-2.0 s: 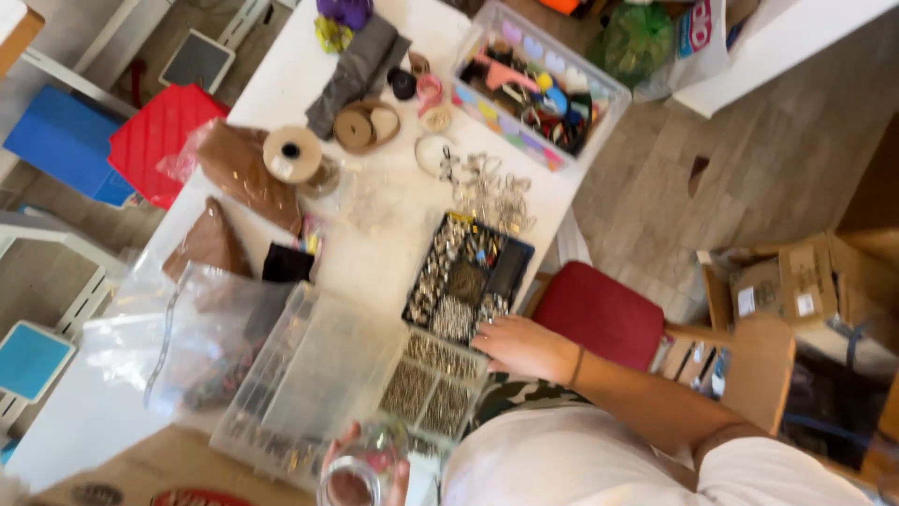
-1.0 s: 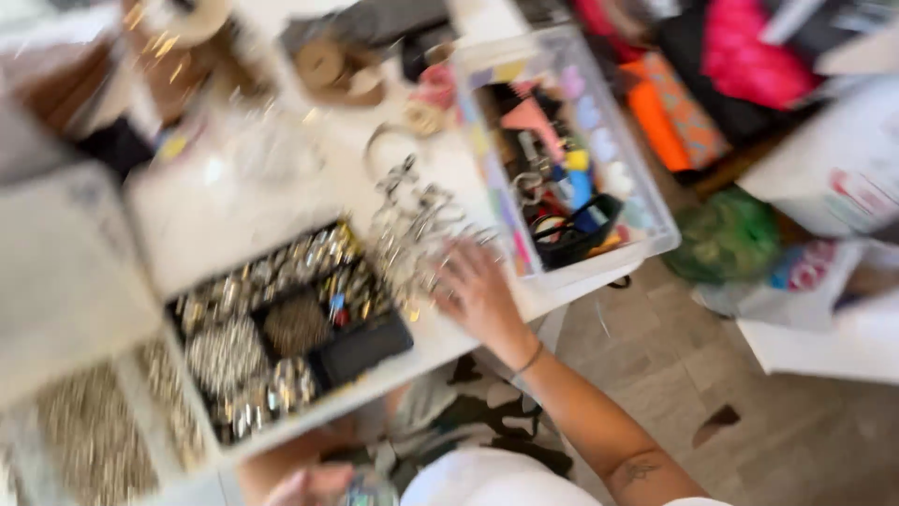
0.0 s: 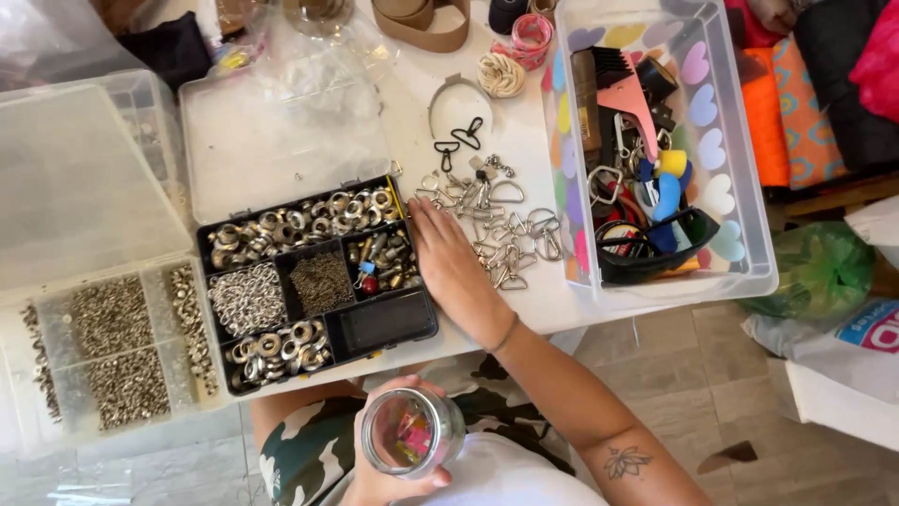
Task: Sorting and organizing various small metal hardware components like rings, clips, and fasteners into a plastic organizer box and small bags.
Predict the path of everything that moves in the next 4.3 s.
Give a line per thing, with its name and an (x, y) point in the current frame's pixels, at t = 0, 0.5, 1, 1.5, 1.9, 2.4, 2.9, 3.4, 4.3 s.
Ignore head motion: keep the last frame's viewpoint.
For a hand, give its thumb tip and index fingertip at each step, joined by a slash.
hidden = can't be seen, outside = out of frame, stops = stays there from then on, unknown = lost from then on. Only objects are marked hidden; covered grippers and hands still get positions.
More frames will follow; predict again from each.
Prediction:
glass jar with colorful clips: (412, 432) (417, 400) (409, 394) (395, 400) (416, 162) (388, 61) (385, 75) stops
black compartment organizer box: (316, 285) (290, 275) stops
tiny silver rivet: hidden (279, 165) (279, 165) (279, 165) (279, 165) (279, 165) (279, 165) (255, 157) (78, 342)
left hand: (444, 472)/(416, 378) (448, 442)/(421, 353) (439, 434)/(414, 347) (428, 441)/(402, 348) (460, 210)/(384, 118) (414, 98)/(357, 32) (289, 128)/(290, 115) (255, 158)/(256, 156) (70, 350)/(79, 337)
right hand: (424, 258)/(401, 215) (420, 253)/(420, 218) (471, 287)/(466, 269) (458, 301)/(452, 284) (463, 294)/(459, 283) (465, 294)/(459, 286) (463, 294)/(459, 284) (458, 296)/(454, 284) (447, 297)/(460, 278)

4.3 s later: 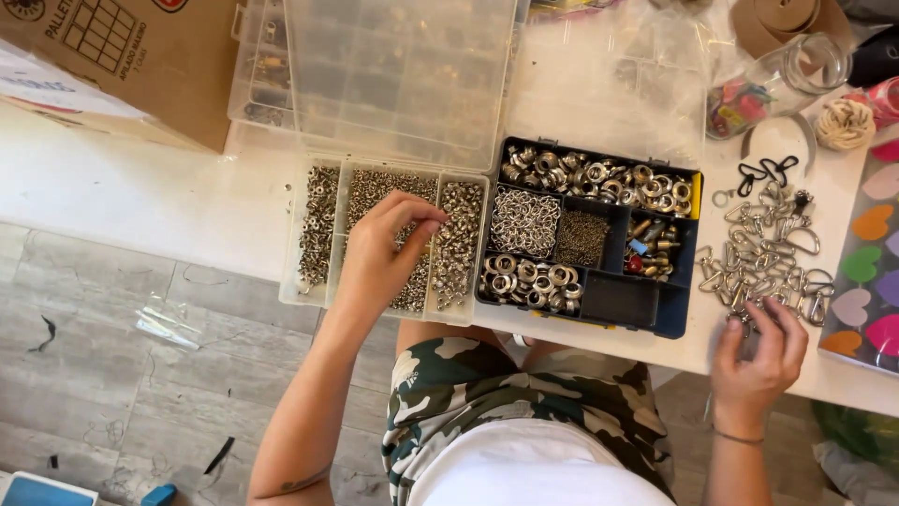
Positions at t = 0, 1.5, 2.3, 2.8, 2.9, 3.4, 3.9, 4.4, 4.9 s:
tiny metal rivet: hidden (533, 62) (483, 126) (372, 224) (377, 198) (385, 200) hidden hidden hidden
left hand: (433, 224)/(444, 216) (348, 289)/(348, 282) (373, 298)/(373, 289) (374, 300)/(355, 279) (376, 300)/(358, 279) (382, 298)/(366, 279) (413, 272)/(403, 254) (618, 312)/(629, 302) (704, 351)/(747, 338)
right hand: (742, 318)/(751, 305) (537, 61)/(540, 69) (487, 124)/(483, 116) (389, 233)/(368, 223) (396, 211)/(375, 200) (404, 208)/(386, 200) (539, 303)/(529, 283) (771, 316)/(819, 299) (780, 329)/(813, 312)

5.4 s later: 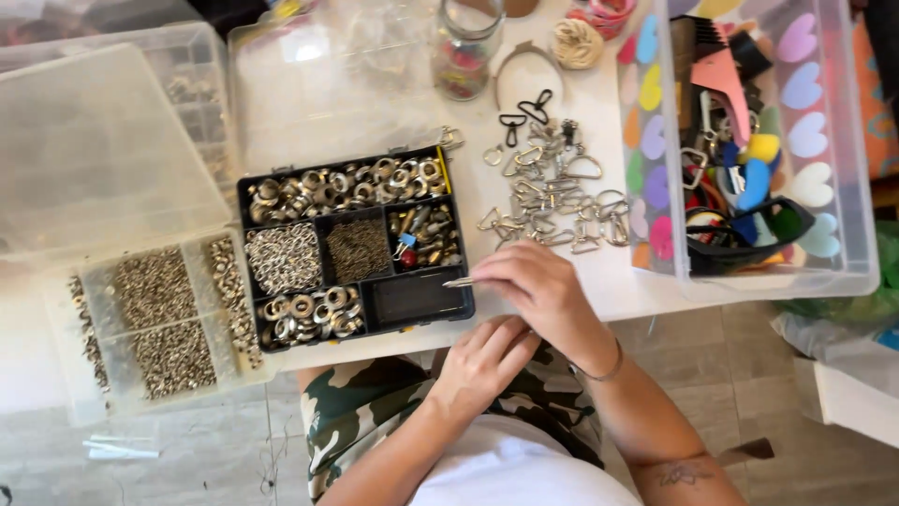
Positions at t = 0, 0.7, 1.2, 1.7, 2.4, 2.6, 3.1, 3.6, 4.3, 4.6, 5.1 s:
silver swivel clasp: (461, 281) (442, 299) (442, 299) (442, 299) (442, 299) (442, 299) (442, 299) (442, 299) hidden hidden hidden
silver swivel clasp: (497, 284) (413, 299) (397, 301) (397, 301) (397, 301) (397, 301) (397, 301) (397, 301) hidden hidden hidden
silver swivel clasp: hidden hidden (533, 255) (555, 252) (426, 288) (426, 288) (426, 288) (426, 288) hidden hidden hidden
silver swivel clasp: hidden hidden hidden hidden (544, 253) (544, 253) (535, 259) (503, 301) (405, 306) hidden hidden
silver swivel clasp: hidden hidden hidden hidden (505, 250) (505, 250) (505, 250) (503, 242) (471, 272) (410, 310) hidden
left hand: (527, 335)/(531, 336) (410, 315)/(409, 290) (456, 344)/(464, 328) (513, 357)/(517, 346) (498, 359)/(500, 354) (496, 362)/(501, 353) (521, 293)/(525, 265) (508, 322)/(513, 321) (388, 331)/(411, 312) (401, 323)/(398, 300) (415, 328)/(418, 322)
right hand: (474, 274)/(467, 274) (574, 273)/(576, 254) (511, 272)/(537, 236) (535, 274)/(551, 259) (474, 289)/(471, 276) (530, 261)/(553, 239) (545, 269)/(546, 256) (504, 248)/(505, 235) (478, 281)/(492, 283) (421, 321)/(416, 305) (500, 178)/(518, 155)

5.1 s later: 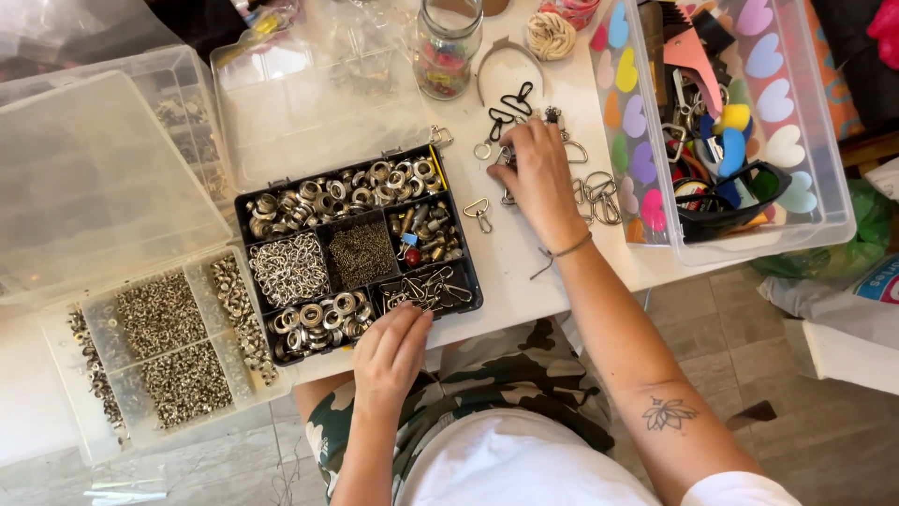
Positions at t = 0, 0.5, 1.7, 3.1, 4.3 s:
right hand: (490, 169)/(506, 145) (519, 147)/(514, 141) (521, 193)/(518, 169) (511, 223)/(518, 206) (525, 185)/(540, 164)

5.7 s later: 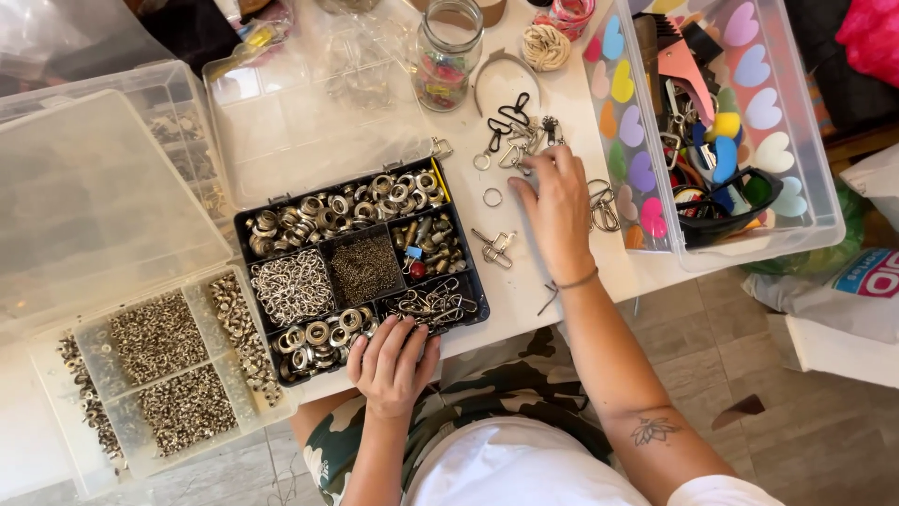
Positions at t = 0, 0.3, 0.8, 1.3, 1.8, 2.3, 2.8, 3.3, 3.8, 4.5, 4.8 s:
black swivel clasp: (496, 134) (496, 134) (496, 134) (496, 134) (496, 134) (500, 125) (500, 107) (446, 289) hidden hidden hidden
left hand: (434, 335)/(425, 329) (434, 334)/(425, 328) (436, 331)/(427, 324) (438, 334)/(424, 322) (440, 340)/(428, 326) (437, 329)/(428, 316) (439, 333)/(408, 316) (435, 349)/(411, 307) (442, 328)/(433, 315) stops
right hand: (513, 179)/(525, 161) (522, 178)/(527, 175) (515, 169)/(519, 162) (521, 141)/(502, 127) (531, 108)/(530, 104) (489, 123)/(503, 112) (507, 107)/(507, 103) (450, 286)/(446, 280) (560, 107)/(549, 94) (523, 156)/(526, 131) (525, 145)/(530, 137)

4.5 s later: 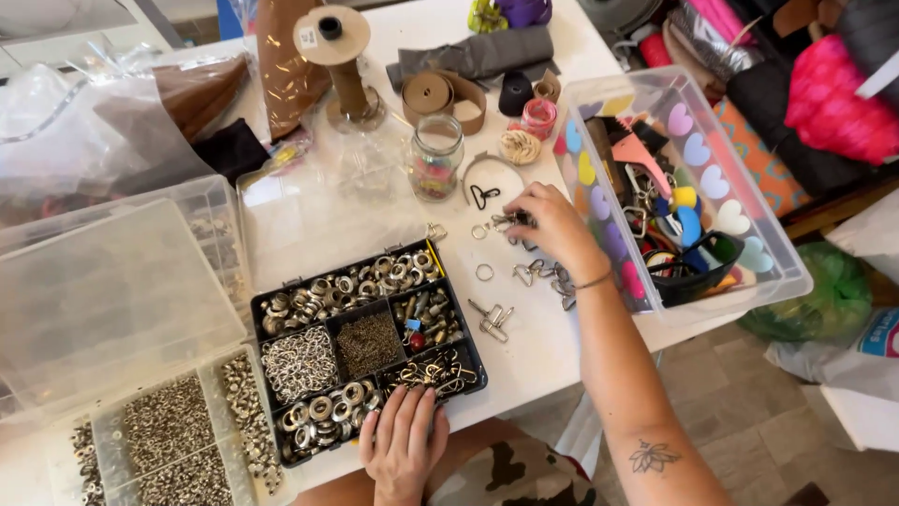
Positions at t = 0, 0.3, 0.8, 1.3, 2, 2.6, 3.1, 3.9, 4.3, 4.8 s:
silver rectangular buckle: (514, 219) (502, 216) (500, 204) (482, 250) (474, 312) stops
small silver buckle: hidden hidden hidden (486, 220) (486, 222) (492, 216) (484, 300) stops
silver D-ring: hidden hidden hidden hidden hidden hidden hidden (518, 243) (547, 238) (547, 238)
left hand: (439, 406)/(431, 391) (439, 403)/(430, 388) (436, 405)/(426, 388) (432, 403)/(427, 389) (433, 403)/(427, 388) (432, 401)/(428, 387) (433, 401)/(429, 385) (434, 401)/(428, 387) (507, 448)/(513, 435) (523, 348)/(533, 307)
right hand: (506, 234)/(506, 213) (507, 225)/(510, 218) (509, 196)/(497, 195) (491, 248)/(479, 244) (493, 230)/(491, 211) (507, 222)/(513, 216) (495, 271)/(480, 260) (530, 243)/(537, 238) (542, 303)/(543, 301) (551, 310)/(578, 274)

